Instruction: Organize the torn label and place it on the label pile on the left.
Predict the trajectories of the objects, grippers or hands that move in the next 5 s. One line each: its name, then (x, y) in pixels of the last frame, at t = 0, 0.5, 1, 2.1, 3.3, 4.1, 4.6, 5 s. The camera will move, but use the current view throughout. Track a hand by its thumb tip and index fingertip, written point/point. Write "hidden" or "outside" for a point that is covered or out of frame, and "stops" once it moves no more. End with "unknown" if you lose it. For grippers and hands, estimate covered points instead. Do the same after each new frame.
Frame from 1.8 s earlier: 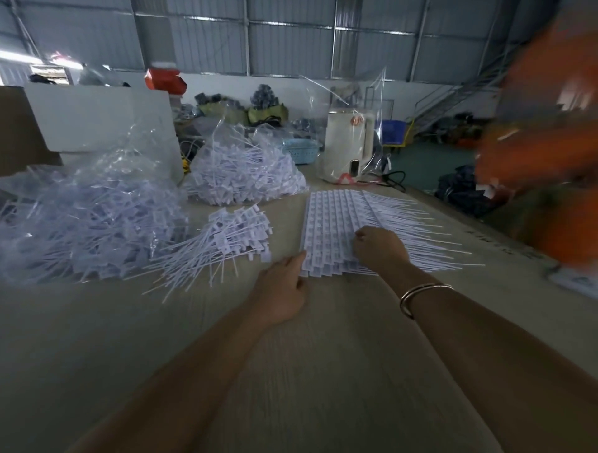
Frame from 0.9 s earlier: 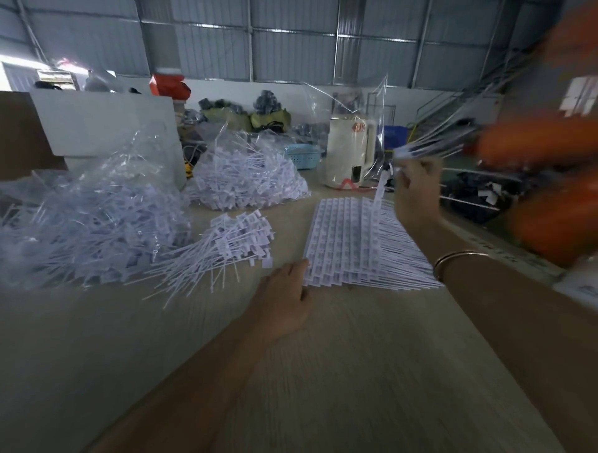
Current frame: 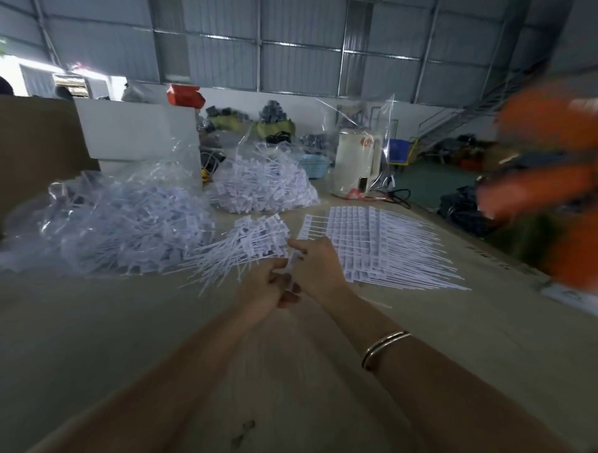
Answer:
white plastic label strip: (304, 238) (284, 248) (303, 261) (316, 278) (321, 277) (304, 264) (325, 221) (331, 307)
left hand: (286, 272)/(294, 263) (233, 277)/(246, 277) (222, 287)/(220, 304) (249, 293)/(246, 301) (218, 276)/(228, 285) (231, 285)/(232, 295) (216, 274)/(220, 293) (236, 294)/(235, 308)
right hand: (300, 254)/(288, 243) (268, 259)/(261, 254) (241, 281)/(242, 270) (241, 299)/(249, 288) (271, 266)/(259, 266) (263, 281)/(264, 265) (246, 267)/(251, 257) (249, 308)/(256, 294)

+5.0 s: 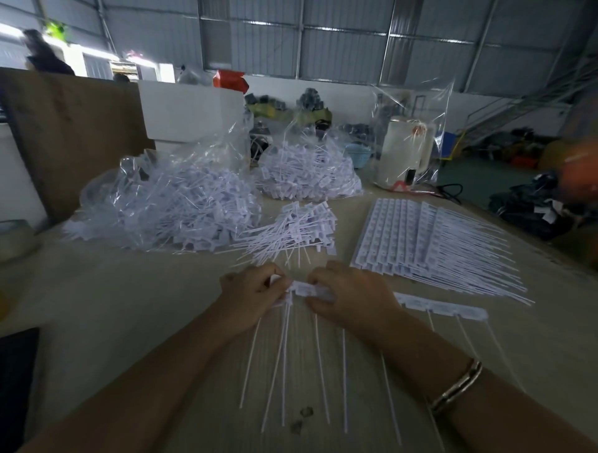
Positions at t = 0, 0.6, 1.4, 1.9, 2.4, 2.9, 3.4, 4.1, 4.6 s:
white plastic label strip: (388, 301) (395, 309) (386, 310) (380, 306) (363, 305) (374, 306) (344, 299) (361, 295) (338, 292)
left hand: (288, 278)/(288, 292) (270, 263)/(272, 277) (296, 277)/(292, 282) (304, 282)/(302, 279) (295, 277)/(292, 280) (273, 265)/(277, 275) (297, 282)/(292, 286) (283, 261)/(283, 276) (310, 275)/(301, 285)
right hand: (301, 294)/(307, 280) (321, 264)/(318, 279) (306, 289)/(307, 291) (289, 294)/(292, 272) (313, 282)/(310, 287) (332, 267)/(336, 273) (311, 295)/(310, 273) (327, 258)/(325, 272) (287, 298)/(296, 274)

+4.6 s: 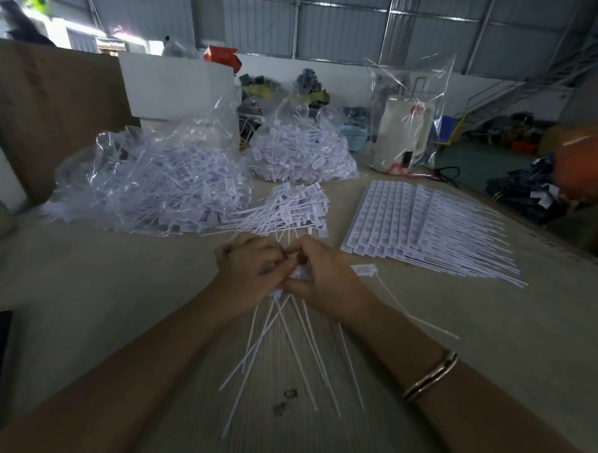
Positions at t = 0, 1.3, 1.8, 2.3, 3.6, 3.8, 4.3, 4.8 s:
white plastic label strip: (327, 274) (315, 270) (310, 269) (307, 261) (336, 267) (335, 264) (329, 267) hidden
bunch of white tie labels: (278, 295) (278, 295) (278, 295) (278, 295) (274, 274) (277, 208) (298, 208) (287, 217)
left hand: (297, 256)/(290, 267) (290, 258)/(282, 260) (301, 256)/(297, 263) (290, 256)/(286, 261) (259, 282)/(258, 255) (262, 228)/(260, 199) (289, 229)/(276, 187) (265, 222)/(263, 210)
right hand: (274, 280)/(284, 256) (306, 267)/(303, 268) (280, 273)/(289, 253) (309, 258)/(308, 268) (358, 228)/(331, 254) (364, 226)/(336, 250) (320, 263)/(322, 256) (301, 218)/(296, 232)

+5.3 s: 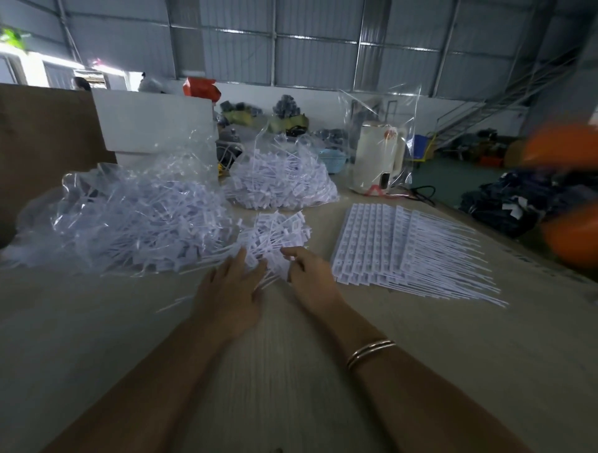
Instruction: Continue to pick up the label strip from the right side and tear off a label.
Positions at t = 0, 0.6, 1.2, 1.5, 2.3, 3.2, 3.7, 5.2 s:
white plastic label strip: (409, 243) (412, 244) (412, 235) (412, 235) (385, 190) (301, 252) (301, 265) (344, 282)
left hand: (262, 287)/(265, 253) (264, 282)/(267, 238) (264, 287)/(275, 247) (265, 286)/(278, 245) (284, 266)/(297, 257) (238, 257)/(234, 276) (230, 281)/(227, 301) (277, 311)/(270, 320)
right hand: (296, 261)/(281, 248) (399, 265)/(386, 252) (413, 245)/(390, 230) (409, 241)/(395, 234) (347, 212)/(324, 209) (273, 259)/(270, 234) (262, 279)/(287, 264) (290, 313)/(290, 303)

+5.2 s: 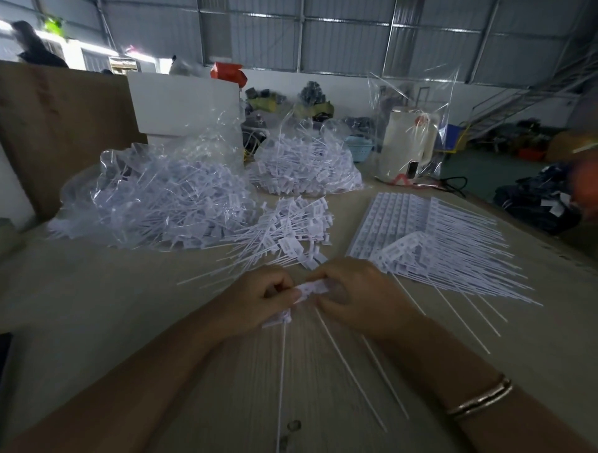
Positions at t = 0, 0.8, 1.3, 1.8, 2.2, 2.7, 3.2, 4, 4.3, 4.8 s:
white plastic label strip: (369, 266) (386, 270) (377, 263) (407, 262) (392, 271) (397, 267) (392, 266) (383, 309) stops
bunch of white tie labels: (278, 319) (278, 319) (278, 319) (278, 319) (290, 317) (298, 253) hidden hidden hidden hidden
bunch of white tie labels: hidden hidden hidden hidden hidden hidden hidden hidden (288, 289) (282, 302)
left hand: (298, 292)/(291, 301) (286, 293)/(275, 304) (313, 291)/(303, 306) (297, 284)/(285, 295) (307, 296)/(241, 314) (274, 254)/(285, 241) (345, 266)/(329, 289) (293, 301)/(293, 299) (297, 291)/(294, 287) (289, 279)/(288, 288)
right hand: (312, 295)/(311, 285) (320, 286)/(321, 292) (312, 296)/(313, 277) (351, 260)/(345, 271) (324, 287)/(319, 282) (330, 276)/(326, 277) (317, 292)/(326, 264) (299, 309)/(310, 295) (304, 289)/(310, 300) (295, 301)/(302, 281)

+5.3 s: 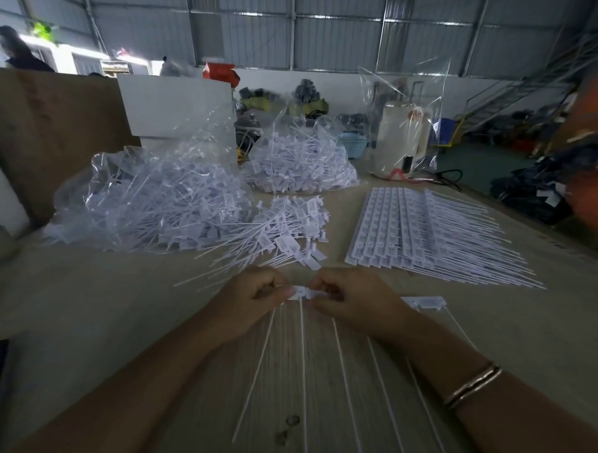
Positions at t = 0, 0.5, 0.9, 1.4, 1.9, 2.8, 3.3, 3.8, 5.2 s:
white plastic label strip: (369, 301) (375, 301) (342, 298) (346, 295) (340, 288) (331, 287) (319, 281) (344, 274) hidden
bunch of white tie labels: (278, 303) (278, 303) (278, 303) (278, 303) (278, 303) (278, 303) (278, 303) (278, 303) (300, 258)
left hand: (297, 286)/(291, 300) (284, 277)/(282, 272) (294, 286)/(286, 296) (280, 265)/(287, 267) (301, 279)/(295, 285) (303, 278)/(291, 283) (305, 265)/(300, 272) (290, 264)/(291, 265) (273, 272)/(279, 259)
right hand: (306, 297)/(312, 293) (300, 300)/(302, 277) (310, 303)/(319, 292) (307, 300)/(312, 281) (314, 288)/(314, 285) (311, 287)/(313, 286) (295, 289)/(299, 259) (336, 262)/(342, 278) (361, 259)/(337, 261)

